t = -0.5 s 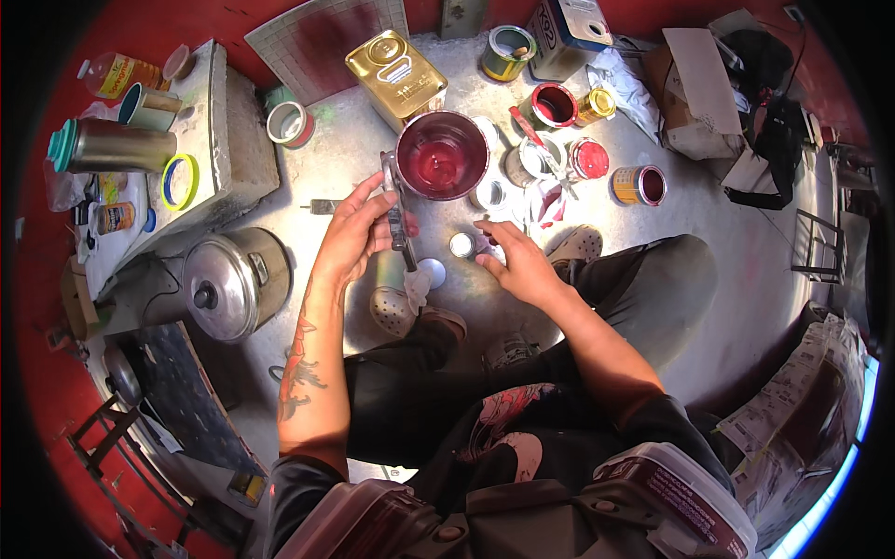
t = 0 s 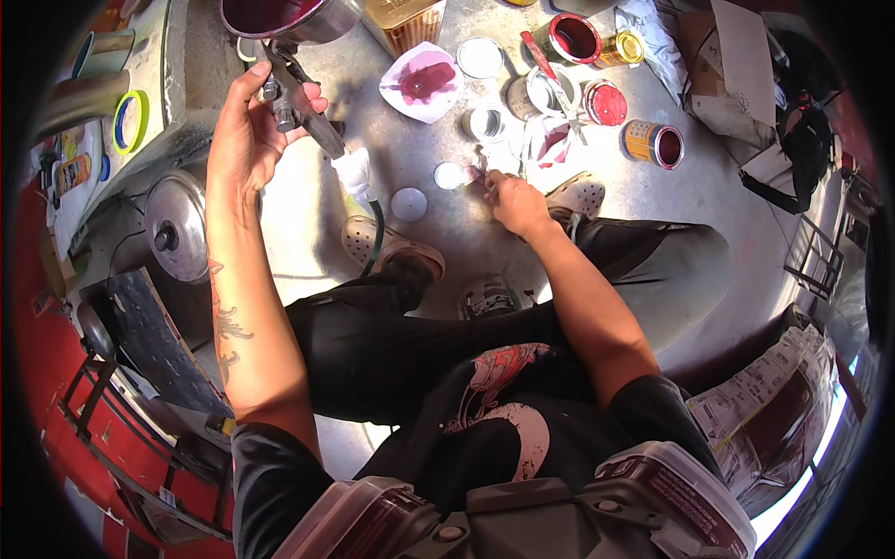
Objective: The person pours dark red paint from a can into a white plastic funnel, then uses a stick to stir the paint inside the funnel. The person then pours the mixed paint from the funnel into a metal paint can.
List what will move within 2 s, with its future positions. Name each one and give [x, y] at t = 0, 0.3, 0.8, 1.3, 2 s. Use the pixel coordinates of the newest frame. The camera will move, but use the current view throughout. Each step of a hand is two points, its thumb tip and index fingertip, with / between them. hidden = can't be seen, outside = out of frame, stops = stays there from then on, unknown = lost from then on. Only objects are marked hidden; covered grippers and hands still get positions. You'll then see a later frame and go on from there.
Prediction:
metal spray gun with paint cup: [289, 59] [288, 66] [282, 83] [347, 67] [336, 57]
round white plastic lid: [408, 204] [408, 204] [398, 211] [375, 23] outside
left hand: [259, 67]/[295, 76] [263, 80]/[289, 86] [256, 101]/[279, 91] [315, 89]/[323, 74] [317, 68]/[315, 55]
right hand: [493, 198]/[489, 180] [423, 217]/[405, 201] [408, 222]/[393, 205] [377, 86]/outside [341, 38]/outside

